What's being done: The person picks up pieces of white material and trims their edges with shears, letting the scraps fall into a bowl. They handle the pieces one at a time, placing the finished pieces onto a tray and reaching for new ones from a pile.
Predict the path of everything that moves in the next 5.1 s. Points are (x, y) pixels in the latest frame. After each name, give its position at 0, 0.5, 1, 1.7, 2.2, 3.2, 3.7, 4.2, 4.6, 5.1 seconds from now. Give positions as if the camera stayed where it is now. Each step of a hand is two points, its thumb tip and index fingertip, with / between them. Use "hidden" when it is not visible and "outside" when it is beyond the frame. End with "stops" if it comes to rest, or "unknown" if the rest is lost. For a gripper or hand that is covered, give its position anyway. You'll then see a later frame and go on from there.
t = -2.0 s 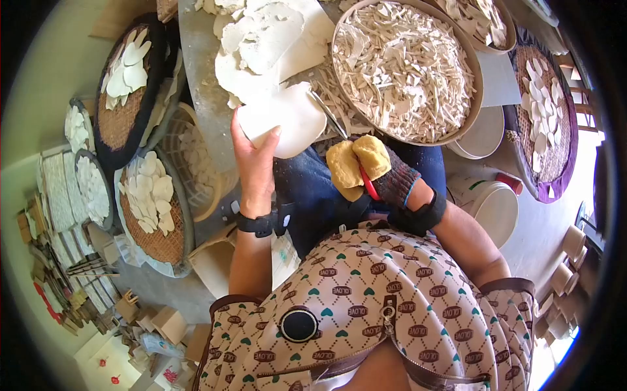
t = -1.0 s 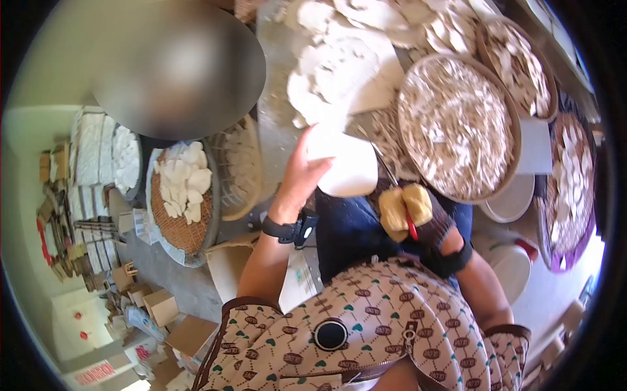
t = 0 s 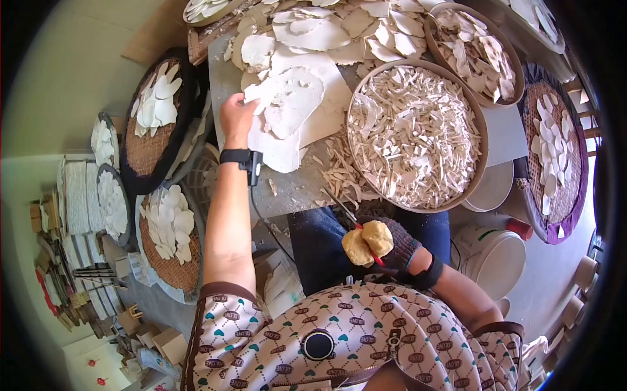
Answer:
red shears with yellow padded handles: (361, 230) (378, 217) (384, 210) (379, 210) (381, 212) (393, 213) (402, 215) (395, 215) (402, 216) (405, 215)
small white slice: (260, 95) (321, 160) (352, 193) (344, 174) (347, 186) (368, 175) (376, 183) (365, 167) (381, 172) (379, 180)
left hand: (258, 99)/(247, 100) (315, 165)/(299, 147) (346, 195)/(346, 171) (337, 172)/(334, 156) (344, 181)/(341, 162) (367, 175)/(359, 151) (376, 181)/(376, 157) (367, 165)/(348, 146) (379, 170)/(376, 149) (379, 178)/(381, 159)
right hand: (359, 256)/(358, 241) (379, 226)/(363, 231) (373, 228)/(367, 223) (369, 226)/(360, 224) (368, 237)/(362, 227) (384, 224)/(374, 223) (388, 239)/(384, 224) (382, 238)/(379, 227) (390, 234)/(382, 225) (391, 236)/(389, 228)

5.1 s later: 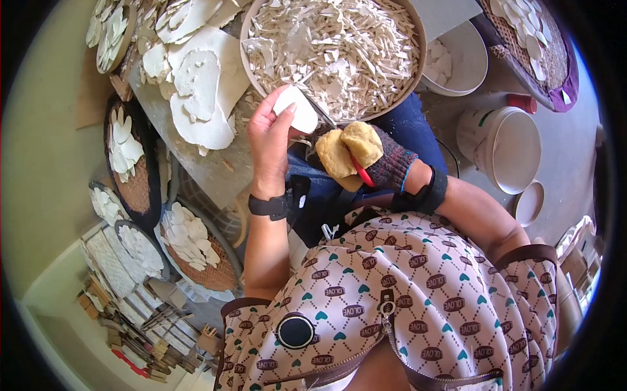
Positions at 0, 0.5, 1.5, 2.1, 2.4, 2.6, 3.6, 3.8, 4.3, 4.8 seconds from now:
red shears with yellow padded handles: (340, 132) (310, 161) (309, 159) (313, 139) (300, 152) (297, 156) (295, 146) (297, 146) (283, 150) (288, 148)
notched white slice: (197, 82) (197, 82) (182, 121) (248, 141) (237, 153) (240, 156) (250, 164) (254, 162) (221, 157) (226, 148)
left hand: (293, 108)/(289, 87) (167, 197)/(155, 194) (155, 131)/(163, 118) (236, 148)/(217, 131) (228, 154)/(208, 139) (230, 157)/(212, 140) (241, 164)/(223, 135) (246, 167)/(228, 137) (242, 162)/(233, 154) (243, 162)/(239, 153)
right hand: (333, 161)/(328, 154) (315, 179)/(311, 174) (313, 170)/(311, 179) (310, 162)/(301, 159) (299, 174)/(296, 177) (296, 180)/(292, 179) (301, 185)/(291, 171) (302, 181)/(289, 166) (291, 190)/(282, 169) (294, 188)/(288, 171)

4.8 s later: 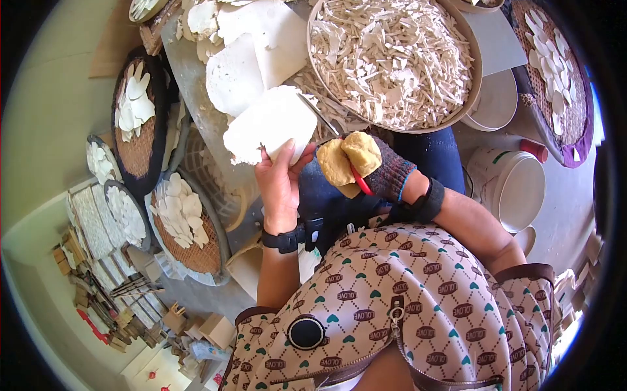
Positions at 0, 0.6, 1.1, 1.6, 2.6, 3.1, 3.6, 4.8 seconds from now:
notched white slice: (272, 124) (281, 128) (285, 126) (279, 116) (281, 116) (286, 115) (289, 117) (284, 150)
left hand: (289, 143)/(283, 132) (296, 152)/(290, 135) (294, 153)/(288, 134) (281, 132)/(251, 126) (281, 122)/(256, 107) (285, 123)/(261, 100) (290, 127)/(264, 100) (279, 154)/(275, 117)
right hand: (337, 182)/(333, 163) (339, 174)/(331, 158) (339, 165)/(333, 154) (339, 170)/(336, 159) (337, 169)/(332, 167) (335, 160)/(329, 161) (332, 174)/(321, 153) (338, 180)/(327, 168)

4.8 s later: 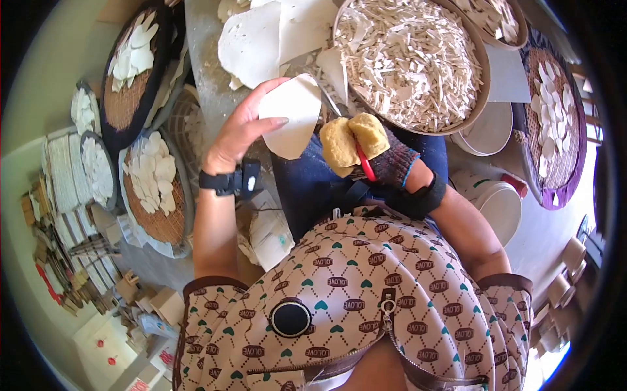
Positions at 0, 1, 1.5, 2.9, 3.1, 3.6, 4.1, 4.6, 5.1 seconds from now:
red shears with yellow padded handles: (346, 122) (364, 130) (360, 129) (363, 161) (349, 162) (344, 177) (375, 124) (353, 122) (356, 123)
notched white slice: (291, 115) (263, 97) (291, 104) (158, 152) hidden hidden hidden hidden hidden
angular white slice fragment: (334, 72) (334, 72) (334, 72) (334, 72) (334, 72) (332, 70) (303, 75) (316, 88) (316, 92)
left hand: (286, 117)/(290, 82) (245, 108)/(233, 82) (273, 112)/(255, 82) (155, 164)/(153, 153) (150, 170)/(151, 157) (341, 73)/(324, 63) (295, 77)/(291, 61) (314, 90)/(297, 75) (316, 90)/(298, 68)
right hand: (339, 157)/(330, 144) (352, 158)/(348, 147) (364, 138)/(347, 130) (364, 187)/(363, 173) (350, 183)/(349, 181) (346, 188)/(334, 175) (372, 128)/(360, 141) (343, 145)/(337, 136) (342, 162)/(342, 138)

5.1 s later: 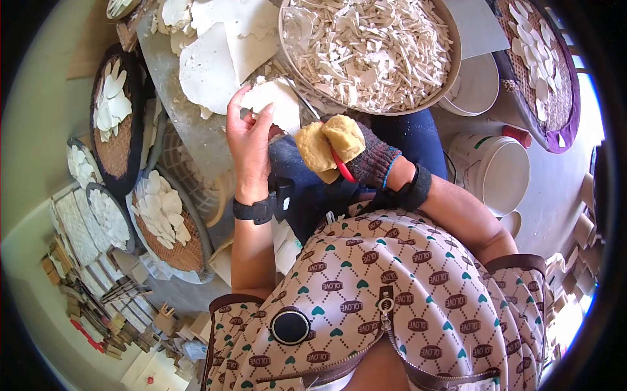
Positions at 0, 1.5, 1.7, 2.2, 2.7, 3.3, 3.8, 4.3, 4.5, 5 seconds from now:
red shears with yellow padded handles: (322, 124) (328, 119) (330, 119) (330, 126) (339, 126) (345, 154) (344, 197) (310, 198) (313, 189) (327, 110)
angular white slice fragment: (275, 105) (290, 113) (272, 104) (279, 94) (298, 86) (269, 98) hidden hidden hidden hidden
large white slice with a straight edge: (209, 68) (209, 68) (209, 68) (209, 68) (209, 68) (209, 68) (209, 68) (210, 71) (194, 84) (248, 127)
left hand: (272, 104)/(250, 86) (285, 122)/(279, 91) (259, 108)/(234, 88) (273, 96)/(251, 73) (288, 87)/(270, 62) (264, 99)/(266, 75) (250, 57)/(248, 48) (213, 96)/(205, 101) (196, 109)/(194, 105) (251, 168)/(227, 147)
right hand: (319, 168)/(312, 144) (320, 157)/(312, 140) (325, 158)/(315, 143) (328, 149)/(316, 148) (332, 156)/(324, 147) (341, 186)/(336, 172) (344, 213)/(328, 192) (327, 214)/(306, 193) (328, 212)/(314, 192) (315, 154)/(308, 138)

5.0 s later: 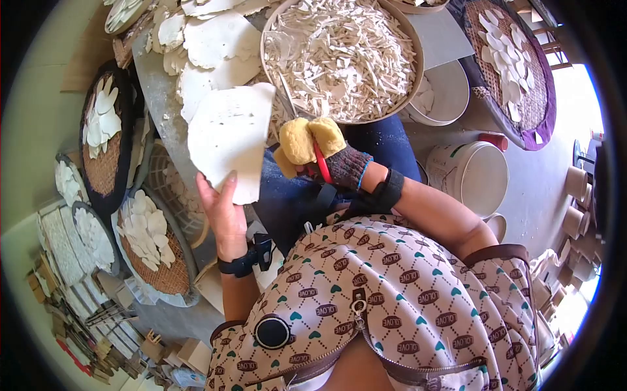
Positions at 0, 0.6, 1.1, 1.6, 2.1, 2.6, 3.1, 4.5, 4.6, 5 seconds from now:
red shears with yellow padded handles: (302, 122) (321, 130) (328, 128) (341, 127) (336, 128) (307, 137) (302, 139) (307, 125) (303, 128) (302, 122)
large white slice with a straight edge: (231, 139) (240, 113) (258, 110) (273, 119) (268, 126) (232, 124) (231, 127) (245, 115) stops
left hand: (234, 174)/(212, 156) (219, 141)/(198, 114) (231, 134)/(214, 103) (248, 140)/(233, 105) (234, 134)/(227, 101) (241, 137)/(214, 132) (236, 142)/(215, 128) (228, 145)/(218, 130) (238, 142)/(232, 131) (242, 136)/(231, 123)
right hand: (291, 162)/(286, 148) (317, 159)/(311, 152) (320, 150)/(315, 151) (336, 144)/(328, 152) (328, 167)/(321, 146) (299, 161)/(297, 160) (296, 164)/(294, 162) (299, 157)/(298, 145) (296, 164)/(294, 149) (297, 157)/(295, 142)

